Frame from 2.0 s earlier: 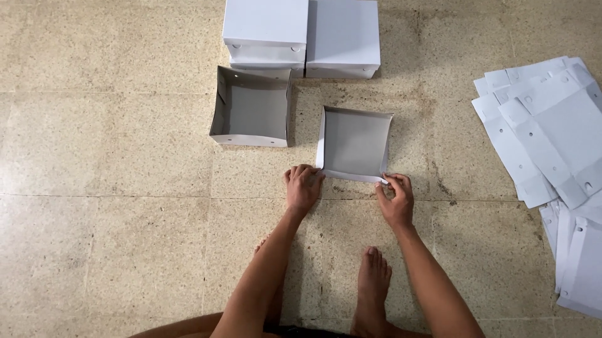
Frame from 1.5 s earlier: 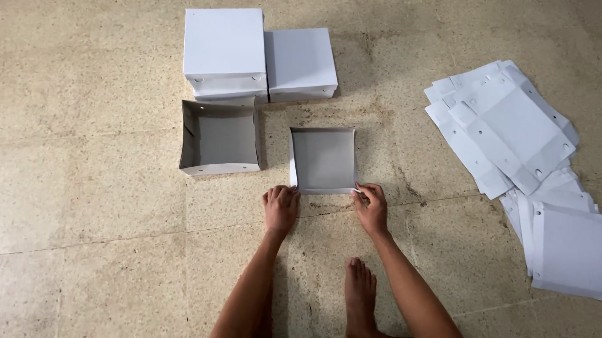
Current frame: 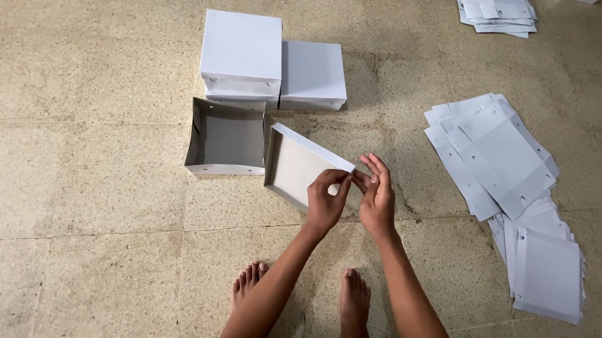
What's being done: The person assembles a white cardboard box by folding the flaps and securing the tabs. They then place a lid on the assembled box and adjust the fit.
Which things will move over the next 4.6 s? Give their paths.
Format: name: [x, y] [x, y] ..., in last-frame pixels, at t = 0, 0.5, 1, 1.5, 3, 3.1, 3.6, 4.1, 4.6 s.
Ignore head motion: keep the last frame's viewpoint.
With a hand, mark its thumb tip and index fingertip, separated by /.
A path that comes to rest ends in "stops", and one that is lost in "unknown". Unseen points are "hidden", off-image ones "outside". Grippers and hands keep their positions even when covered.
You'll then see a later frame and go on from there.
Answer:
shallow white cardboard lid: [303, 171] [309, 174] [304, 178] [301, 179] [309, 178] [311, 176] [312, 177] [310, 180] [307, 182]
right hand: [377, 179]/[373, 156] [348, 188]/[356, 161] [344, 181]/[353, 161] [347, 183]/[351, 175] [357, 177]/[356, 172] [355, 177]/[357, 172] [358, 176]/[357, 171] [356, 176]/[355, 174] [354, 179]/[355, 175]

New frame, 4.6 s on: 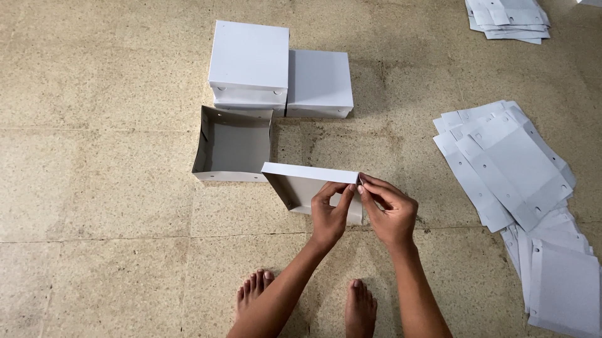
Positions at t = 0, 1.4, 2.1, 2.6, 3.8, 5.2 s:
shallow white cardboard lid: [313, 191] [316, 206] [320, 208] [322, 205] [329, 189] [331, 180]
left hand: [353, 185]/[355, 186] [360, 225]/[357, 219] [354, 231]/[354, 233] [337, 239]/[353, 231] [287, 219]/[304, 215] [305, 211]/[295, 195]
right hand: [360, 188]/[362, 184] [355, 239]/[365, 223] [356, 241]/[362, 230] [359, 237]/[361, 230] [357, 228]/[359, 221] [356, 217]/[361, 200]

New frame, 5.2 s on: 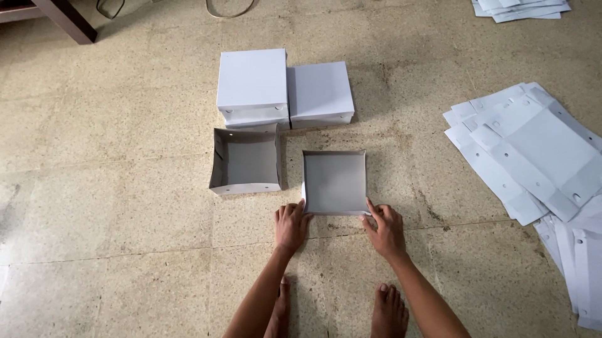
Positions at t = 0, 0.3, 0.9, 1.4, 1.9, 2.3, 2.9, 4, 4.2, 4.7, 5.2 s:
shallow white cardboard lid: [335, 183] [336, 183] [336, 180] [338, 173] [338, 173] [338, 172] [332, 176] [345, 174] [344, 174] [340, 173] [331, 174]
left hand: [313, 215]/[303, 201] [312, 215]/[304, 201] [311, 214]/[300, 209] [308, 214]/[303, 198] [307, 216]/[307, 196] [306, 217]/[308, 194] [307, 219]/[316, 195] [307, 221]/[313, 194] [307, 221]/[313, 195] [307, 220]/[314, 195] [309, 221]/[319, 202]
right hand: [363, 218]/[366, 201] [362, 219]/[365, 200] [367, 216]/[370, 206] [363, 214]/[365, 210] [363, 214]/[369, 206] [362, 214]/[364, 211] [352, 221]/[355, 219] [363, 215]/[362, 208] [360, 216]/[362, 205] [366, 218]/[371, 202] [365, 215]/[368, 227]

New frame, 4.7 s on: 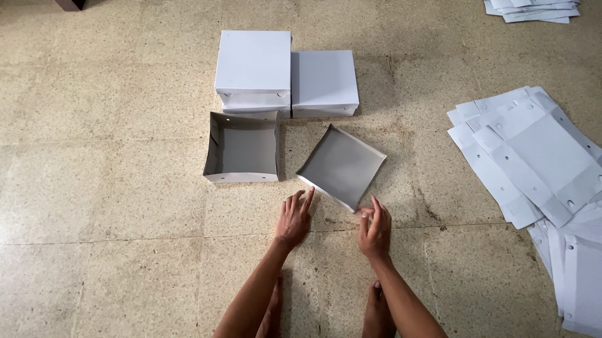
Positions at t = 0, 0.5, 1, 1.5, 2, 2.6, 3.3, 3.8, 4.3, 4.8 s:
shallow white cardboard lid: [341, 167] [332, 167] [333, 177] [332, 175] [330, 176] [332, 180] [337, 184] [335, 177] [336, 170] [334, 170]
left hand: [305, 214]/[314, 189] [307, 215]/[318, 195] [311, 213]/[306, 195] [303, 203]/[298, 192] [299, 206]/[301, 205] [299, 206]/[296, 196] stops
right hand: [367, 214]/[372, 198] [365, 211]/[368, 223] [368, 209]/[370, 220] [368, 211]/[371, 203] [367, 202]/[371, 196] [365, 210]/[367, 208] [371, 216]/[371, 218] [369, 209]/[369, 205] [363, 207]/[370, 201] [360, 206]/[363, 195]

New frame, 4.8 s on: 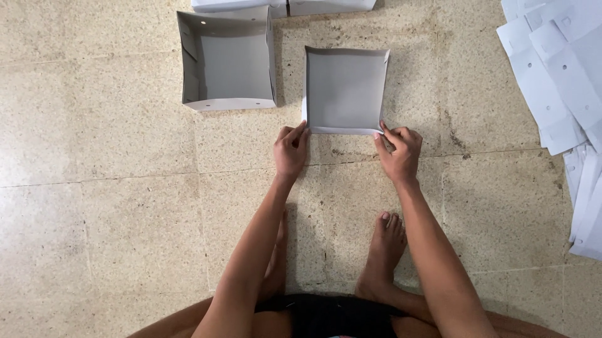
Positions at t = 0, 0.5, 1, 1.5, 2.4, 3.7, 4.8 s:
shallow white cardboard lid: [345, 91] [347, 97] [348, 98] [348, 98] [377, 81] [361, 110] [353, 99]
left hand: [308, 131]/[304, 121] [309, 137]/[307, 127] [308, 139]/[306, 125] [310, 139]/[310, 126] [320, 150]/[324, 120] [316, 140]/[314, 136] [314, 139]/[312, 138]
right hand: [375, 135]/[380, 123] [379, 141]/[381, 135] [376, 145]/[383, 125] [373, 144]/[380, 125] [379, 139]/[415, 115] [364, 149]/[390, 130] [375, 144]/[383, 145]

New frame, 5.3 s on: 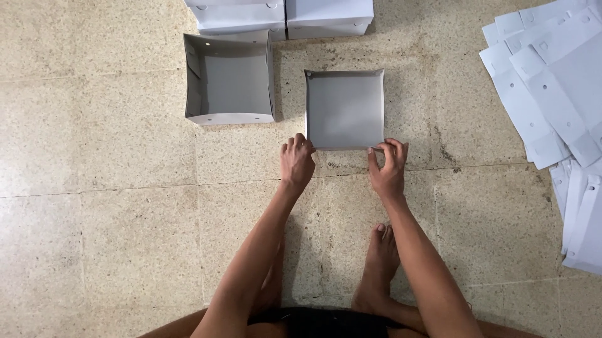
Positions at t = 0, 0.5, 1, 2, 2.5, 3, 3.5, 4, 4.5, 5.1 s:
shallow white cardboard lid: [345, 110] [343, 109] [346, 111] [359, 132] [396, 150] [415, 129] [421, 83] [358, 43] [323, 52] [340, 79]
deep white cardboard box base: [229, 78] [229, 78] [229, 78] [248, 94] [303, 122] [318, 119] [328, 114] [327, 112] [325, 111] [330, 118]
left hand: [313, 150]/[309, 150] [315, 151]/[311, 143] [312, 152]/[309, 140] [287, 137]/[292, 125] [338, 166]/[346, 153] [288, 154]/[279, 138] [299, 151]/[289, 132] [306, 150]/[287, 131] [307, 150]/[288, 130] [312, 149]/[288, 129]
right hand: [372, 150]/[378, 148] [369, 146]/[377, 136] [373, 150]/[383, 138] [403, 149]/[404, 134] [435, 131]/[431, 132] [459, 112]/[462, 112] [456, 68]/[468, 56] [357, 37]/[355, 15] [315, 55]/[309, 35] [350, 101]/[346, 84]

